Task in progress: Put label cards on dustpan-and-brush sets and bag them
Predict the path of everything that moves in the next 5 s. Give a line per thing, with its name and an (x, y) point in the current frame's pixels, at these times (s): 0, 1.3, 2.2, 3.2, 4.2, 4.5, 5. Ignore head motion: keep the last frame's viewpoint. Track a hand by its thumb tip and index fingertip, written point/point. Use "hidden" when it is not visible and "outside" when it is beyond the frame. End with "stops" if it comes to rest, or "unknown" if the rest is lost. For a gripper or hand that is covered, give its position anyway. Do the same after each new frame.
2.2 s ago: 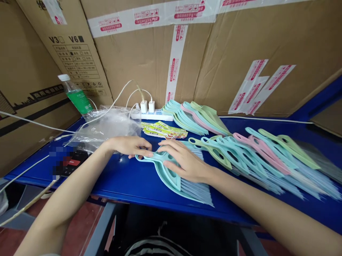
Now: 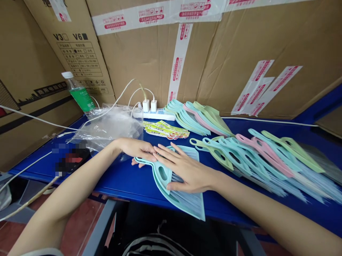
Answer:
left hand: (160, 162)/(147, 168) (159, 167)/(150, 164) (152, 138)/(156, 136) (152, 136)/(156, 133) (155, 137)/(157, 135) stops
right hand: (162, 192)/(150, 156) (174, 151)/(159, 150) (170, 153)/(158, 151) (167, 158)/(160, 149) (166, 168)/(159, 148) (166, 162)/(159, 149) (167, 160)/(160, 149)

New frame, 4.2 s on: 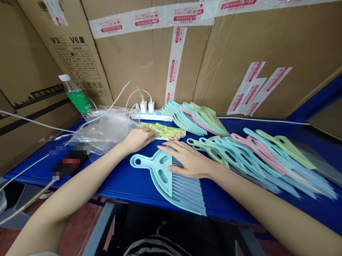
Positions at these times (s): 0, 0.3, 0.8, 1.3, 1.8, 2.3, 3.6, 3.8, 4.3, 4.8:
right hand: (164, 169)/(156, 149) (164, 163)/(156, 150) (165, 160)/(158, 149) (164, 168)/(157, 149) (164, 164)/(157, 150) (163, 163)/(157, 150) (164, 163)/(157, 149) (164, 167)/(158, 149) (165, 161)/(158, 149) (165, 156)/(158, 149)

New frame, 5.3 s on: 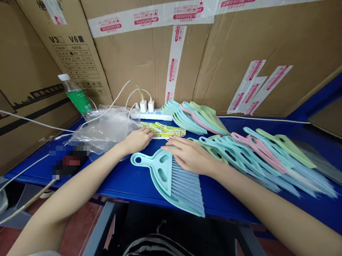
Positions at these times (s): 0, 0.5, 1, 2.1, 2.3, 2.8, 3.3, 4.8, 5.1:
yellow-green label card: hidden hidden hidden hidden hidden (163, 134) (162, 131) (186, 171) (186, 171)
left hand: (150, 138)/(152, 137) (150, 138)/(152, 137) (150, 138)/(152, 137) (149, 138)/(153, 137) (149, 138)/(153, 136) (155, 141)/(157, 136) (148, 132)/(151, 135) (160, 138)/(161, 140) (164, 141)/(162, 141)
right hand: (175, 151)/(163, 151) (174, 157)/(171, 160) (176, 157)/(175, 159) (163, 169)/(155, 150) (163, 164)/(155, 150) (166, 165)/(158, 149) (168, 155)/(160, 149) (191, 158)/(175, 142) (184, 148)/(174, 135)

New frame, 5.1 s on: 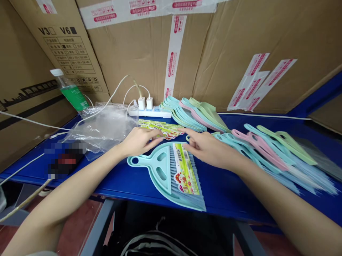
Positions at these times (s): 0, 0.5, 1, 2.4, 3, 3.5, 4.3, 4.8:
teal dustpan-and-brush set: (170, 174) (170, 174) (170, 174) (162, 163) stops
yellow-green label card: (185, 169) (185, 173) (183, 174) (174, 163) stops
left hand: (162, 139)/(161, 139) (162, 146)/(164, 146) (161, 148)/(164, 147) (152, 141)/(154, 145) (124, 122)/(124, 117) (123, 127)/(127, 122) (136, 132)/(139, 131) (138, 134)/(141, 133)
right hand: (183, 146)/(173, 133) (164, 153)/(163, 143) (167, 150)/(162, 142) (169, 153)/(164, 142) (169, 153)/(163, 143) (169, 152)/(162, 140) (169, 151)/(164, 141) (172, 148)/(163, 141)

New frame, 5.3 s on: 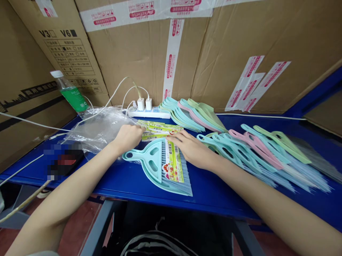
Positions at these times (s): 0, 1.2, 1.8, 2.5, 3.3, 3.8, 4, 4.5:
yellow-green label card: (174, 162) (172, 168) (174, 167) stops
right hand: (181, 145)/(164, 140) (183, 143)/(165, 143) (179, 141)/(166, 140) (181, 143)/(168, 143) stops

